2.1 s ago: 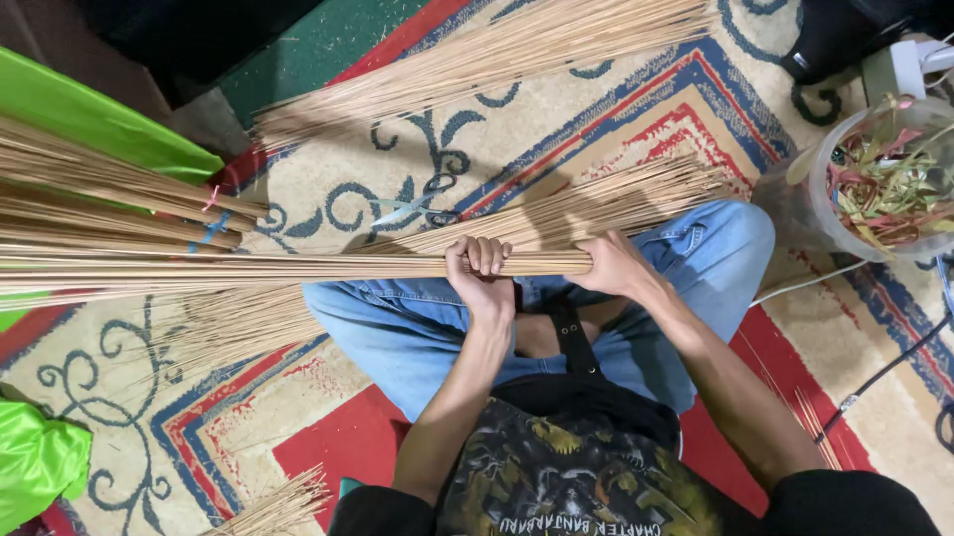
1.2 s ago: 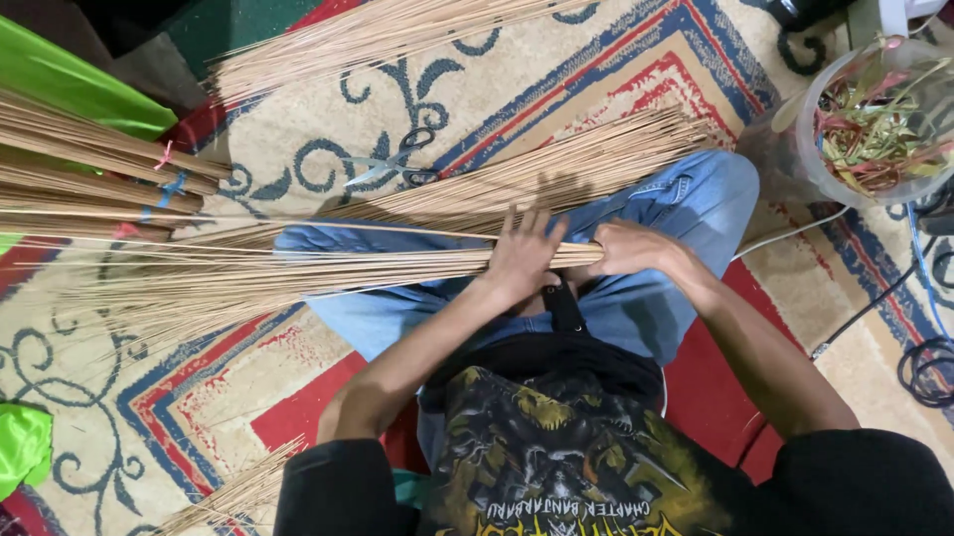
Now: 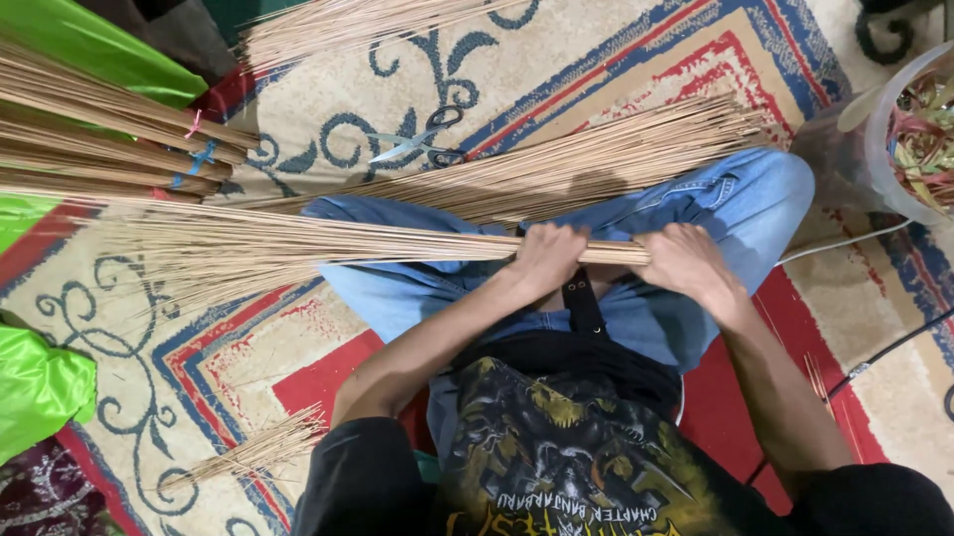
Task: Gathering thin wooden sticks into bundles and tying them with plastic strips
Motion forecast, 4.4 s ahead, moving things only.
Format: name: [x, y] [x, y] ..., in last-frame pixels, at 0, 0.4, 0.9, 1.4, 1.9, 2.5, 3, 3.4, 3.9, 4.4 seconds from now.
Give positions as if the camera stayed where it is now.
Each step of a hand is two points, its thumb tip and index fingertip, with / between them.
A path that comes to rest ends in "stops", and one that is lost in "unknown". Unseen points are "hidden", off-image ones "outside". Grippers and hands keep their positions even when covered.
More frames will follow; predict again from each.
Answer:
long untied bundle of thin wooden sticks: [388, 243] [402, 267] [389, 271] [371, 273] [378, 273] [375, 270] [375, 275] [371, 273] [372, 274] [389, 274]
left hand: [575, 256]/[574, 247] [578, 260]/[576, 250] [552, 266]/[550, 258] [544, 264]/[544, 258] [549, 263]/[549, 250] [553, 267]/[554, 251] [535, 269]/[531, 256] [539, 266]/[527, 257] [542, 266]/[544, 249] [562, 266]/[560, 260]
right hand: [634, 264]/[643, 260] [673, 242]/[681, 242] [627, 251]/[638, 242] [600, 236]/[605, 215] [680, 206]/[633, 175] [611, 285]/[612, 199] [613, 270]/[616, 262] [599, 268]/[620, 254] [615, 261]/[624, 255] [693, 216]/[658, 179]

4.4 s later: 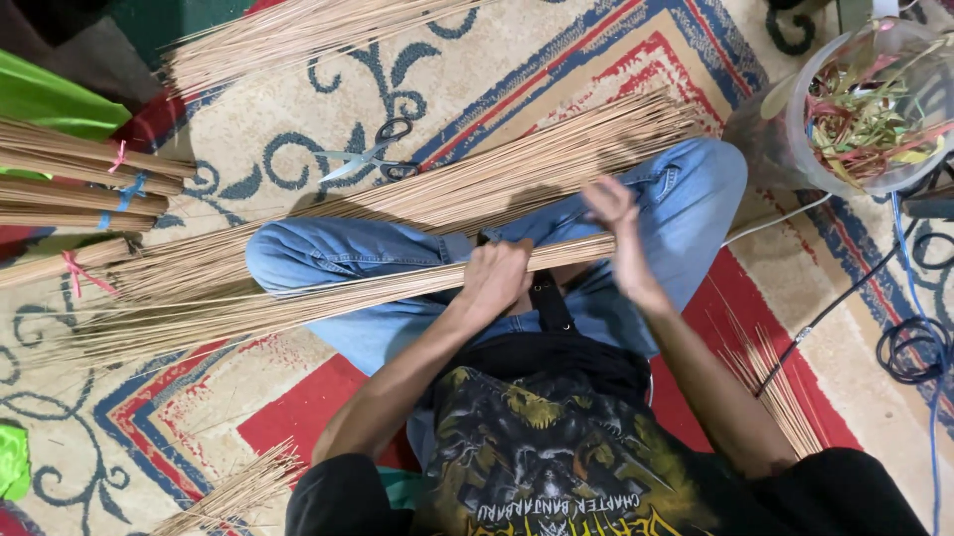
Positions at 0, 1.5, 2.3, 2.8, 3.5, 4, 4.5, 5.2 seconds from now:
long untied bundle of thin wooden sticks: [350, 295] [348, 295] [354, 308] [361, 310] [369, 314] [362, 311] [356, 314] [438, 274]
left hand: [525, 267]/[522, 262] [529, 278]/[512, 273] [538, 290]/[523, 264] [520, 281]/[519, 270] [524, 285]/[520, 277] [531, 279]/[529, 269] [536, 286]/[534, 273] [516, 276]/[506, 267]
right hand: [643, 207]/[606, 174] [601, 281]/[587, 215] [587, 253]/[589, 248] [595, 269]/[600, 248] [711, 225]/[656, 173] [651, 229]/[618, 176] [580, 271]/[588, 259] [625, 266]/[632, 266]

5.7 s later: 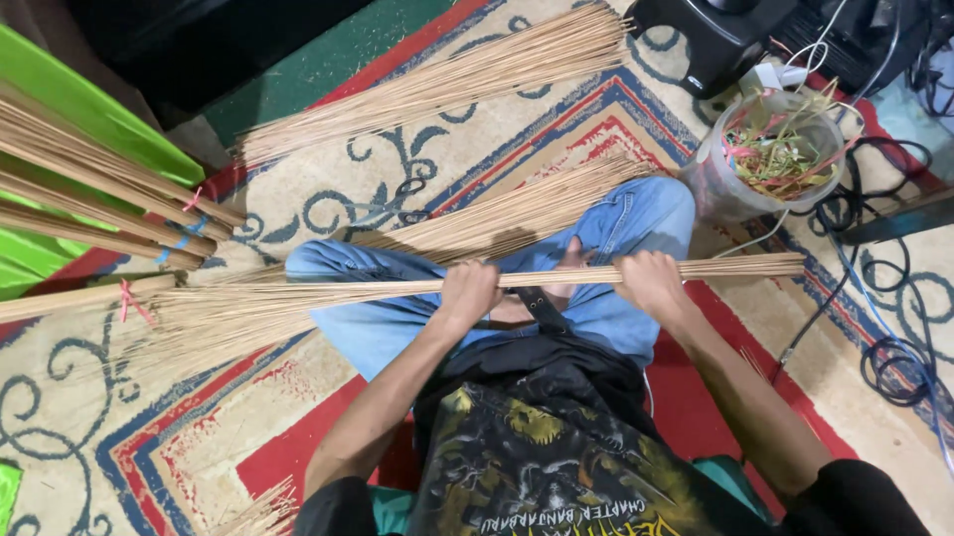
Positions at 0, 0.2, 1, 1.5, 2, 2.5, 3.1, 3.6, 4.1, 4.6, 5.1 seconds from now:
long untied bundle of thin wooden sticks: [484, 280] [514, 286] [615, 283] [622, 290] [618, 294] [620, 302] [594, 305] [495, 311] [415, 326] [348, 338] [376, 328]
left hand: [494, 286]/[487, 283] [527, 295]/[518, 287] [526, 300]/[519, 298] [527, 303]/[522, 303] [495, 307]/[489, 310] [475, 304]/[472, 295] [503, 321]/[499, 323] [473, 321]/[468, 320] [496, 329]/[489, 319] [517, 318]/[517, 316] [537, 313]/[534, 308]
right hand: [618, 286]/[629, 275] [582, 292]/[590, 286] [554, 299]/[565, 292] [548, 305]/[558, 301] [555, 305]/[567, 303] [524, 306]/[538, 303] [519, 320]/[529, 313] [543, 322]/[561, 310] [570, 307]/[574, 308] [556, 321]/[552, 299] [662, 240]/[634, 207]

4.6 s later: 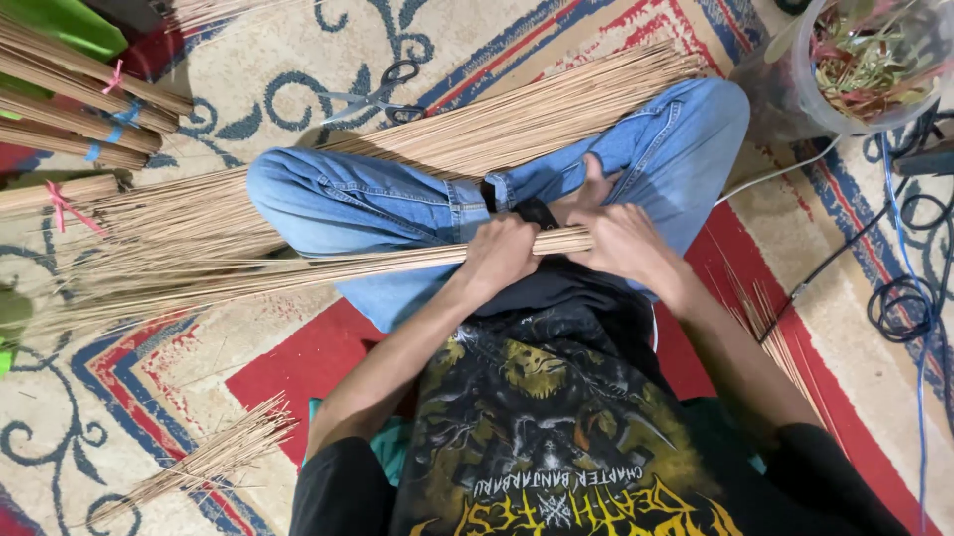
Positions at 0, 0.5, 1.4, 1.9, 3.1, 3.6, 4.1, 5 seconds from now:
long untied bundle of thin wooden sticks: [335, 268] [359, 262] [452, 252] [554, 249] [642, 237] [638, 229] [624, 231] [634, 234]
left hand: [528, 252]/[527, 248] [552, 250]/[549, 242] [538, 257]/[521, 249] [547, 250]/[542, 240] [533, 240]/[528, 239] [526, 241]/[520, 229] [518, 235]/[517, 218] [551, 249]/[540, 196]
right hand: [572, 257]/[570, 231] [724, 179]/[689, 128] [631, 259]/[635, 254] [608, 262]/[615, 254] [594, 245]/[604, 241] [597, 238]/[608, 240] [578, 244]/[580, 226] [576, 258]/[580, 217]

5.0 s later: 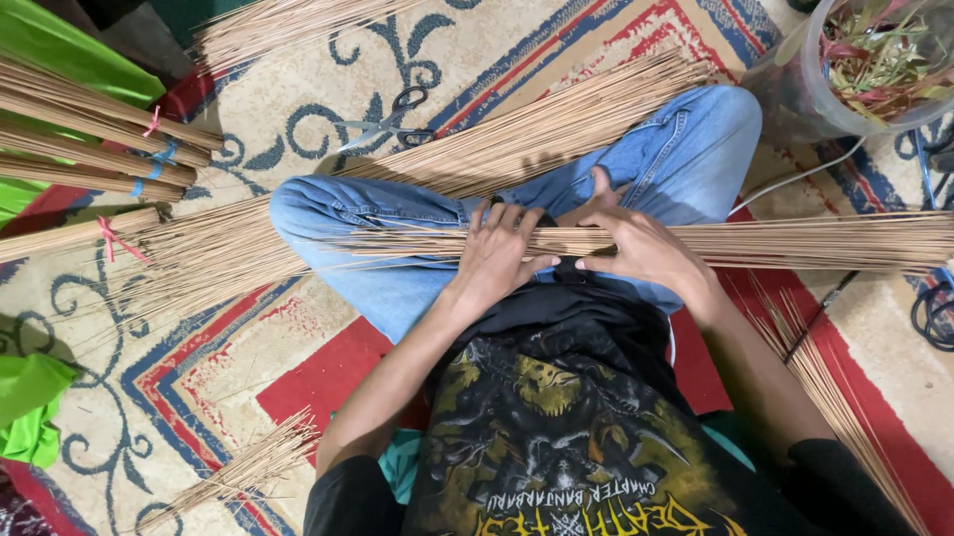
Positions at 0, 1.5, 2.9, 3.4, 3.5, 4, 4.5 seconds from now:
long untied bundle of thin wooden sticks: [648, 243] [671, 289] stops
left hand: [553, 263]/[541, 211] [813, 53]/[824, 48] outside [865, 26]/[912, 11] [864, 40]/outside [893, 46]/[909, 37] [928, 20]/outside
right hand: [580, 271]/[583, 230] [933, 98]/[927, 74] [950, 89]/outside outside outside [910, 83]/[941, 81] outside

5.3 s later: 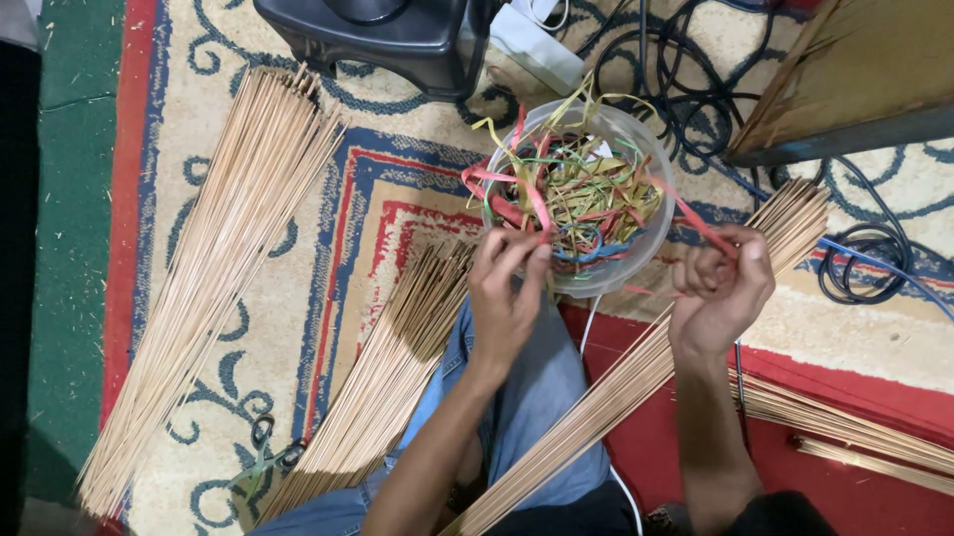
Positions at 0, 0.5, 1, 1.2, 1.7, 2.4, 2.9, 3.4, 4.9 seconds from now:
red plastic strip: [698, 223] [670, 144] [569, 190] [569, 190] hidden hidden hidden hidden hidden
wide pink plastic strip: [534, 204] [494, 262] [475, 277] [463, 290] [392, 345] [374, 385] [416, 415] [410, 527] outside
thin pink plastic strip: hidden [543, 244] [539, 284] [539, 286] [512, 301] [516, 351] [472, 381] [499, 401] [499, 401]
left hand: [547, 248]/[550, 242] [500, 284]/[510, 292] [470, 288]/[498, 304] [461, 301]/[494, 310] [381, 349]/[407, 343] [382, 386]/[395, 386] [419, 430]/[428, 424] outside outside
right hand: [757, 244]/[716, 229] [668, 216]/[681, 217] [553, 309]/[560, 248] [567, 285]/[563, 274] [588, 290]/[585, 284] [504, 373]/[497, 330] [495, 395]/[483, 375] [409, 530]/[406, 528] outside

